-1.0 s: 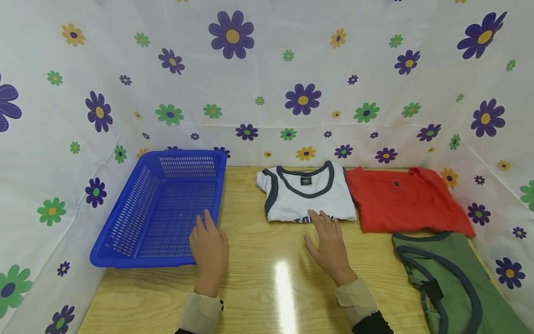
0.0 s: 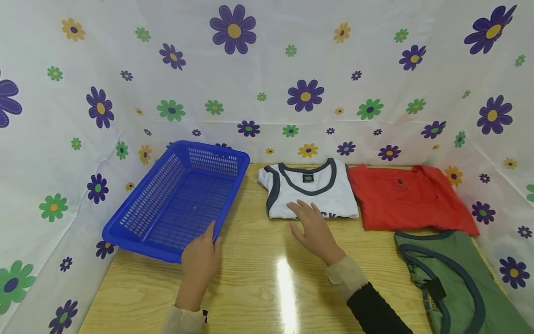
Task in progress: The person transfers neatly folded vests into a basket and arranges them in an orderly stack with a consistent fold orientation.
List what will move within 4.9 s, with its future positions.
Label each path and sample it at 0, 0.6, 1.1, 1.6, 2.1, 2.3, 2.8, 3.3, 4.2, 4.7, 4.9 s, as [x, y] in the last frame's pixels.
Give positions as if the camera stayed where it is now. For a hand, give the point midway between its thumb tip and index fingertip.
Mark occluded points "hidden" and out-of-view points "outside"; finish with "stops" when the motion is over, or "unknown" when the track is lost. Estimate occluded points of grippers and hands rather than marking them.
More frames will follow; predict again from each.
blue plastic basket: [184, 203] [185, 204] [183, 209] [193, 208] [191, 211] stops
white vest with navy trim: [311, 193] [311, 193] [311, 193] [311, 193] [311, 193] [311, 193] [311, 193] [311, 194] [311, 212] [313, 228] [314, 228]
left hand: [213, 226] [209, 231] [183, 249] [146, 255] [138, 247] [156, 238] [278, 224] [278, 197] [269, 215] [266, 230] [263, 224]
right hand: [279, 210] [226, 195] [219, 219] [204, 242] [221, 248] [222, 247] [295, 202] [334, 189] [336, 210] [342, 224] [344, 218]

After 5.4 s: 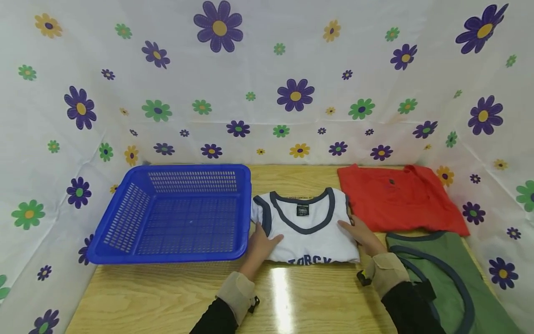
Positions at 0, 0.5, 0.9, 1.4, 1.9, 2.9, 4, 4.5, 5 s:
white vest with navy trim: [305, 229] [305, 230] [304, 230] [307, 233] [309, 233] [255, 193] [182, 206] [181, 214] [184, 218]
left hand: [260, 224] [259, 223] [254, 224] [264, 221] [268, 219] [206, 188] [132, 198] [133, 205] [138, 211]
right hand: [329, 215] [329, 216] [327, 214] [330, 218] [331, 218] [290, 179] [216, 191] [210, 201] [211, 200]

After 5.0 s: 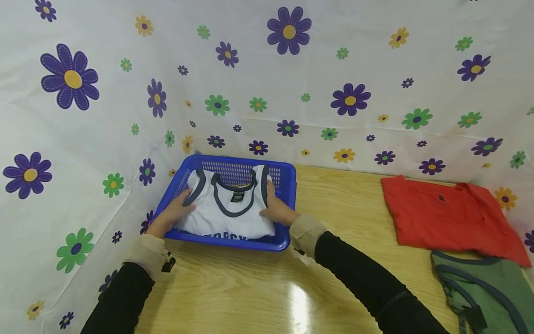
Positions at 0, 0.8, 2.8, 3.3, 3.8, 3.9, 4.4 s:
left hand: [190, 195] [199, 195] [423, 311] unknown
right hand: [257, 193] [254, 200] [503, 263] unknown

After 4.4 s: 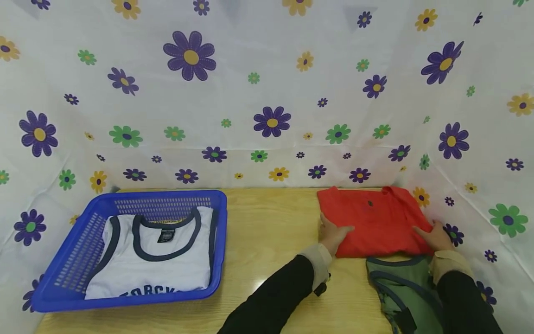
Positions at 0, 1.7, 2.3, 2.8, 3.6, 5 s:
folded red shirt: [375, 223] [351, 225] [353, 224] [344, 217] [321, 195] [175, 223]
left hand: [324, 215] [302, 210] [304, 206] [295, 195] [265, 174] [111, 202]
right hand: [407, 219] [367, 210] [375, 207] [365, 198] [347, 171] [226, 190]

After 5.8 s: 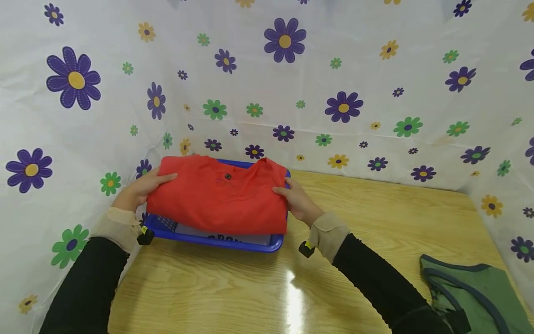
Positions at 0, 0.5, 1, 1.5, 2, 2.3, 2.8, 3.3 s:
folded red shirt: [221, 196] [219, 201] [220, 203] stops
left hand: [175, 169] [177, 176] [180, 173] [179, 182] [187, 182] [195, 200] [199, 204] [255, 193]
right hand: [266, 182] [264, 188] [261, 189] [258, 197] [254, 195] [244, 203] [253, 209] [304, 191]

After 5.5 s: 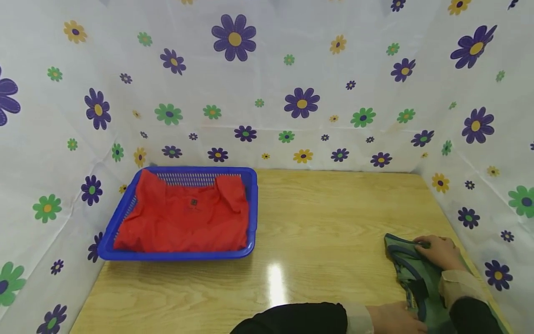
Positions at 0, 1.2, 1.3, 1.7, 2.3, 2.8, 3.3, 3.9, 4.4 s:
green vest with navy trim: [437, 288] [414, 290] [397, 286] [352, 265] [347, 259] [337, 261] stops
left hand: [398, 332] [360, 290] [346, 275] [306, 231] [294, 235] [285, 238] [279, 241] [283, 244] [284, 246]
right hand: [397, 239] [393, 241] [389, 240] [367, 232] [365, 236] [358, 248] [358, 232] [350, 224] [354, 223]

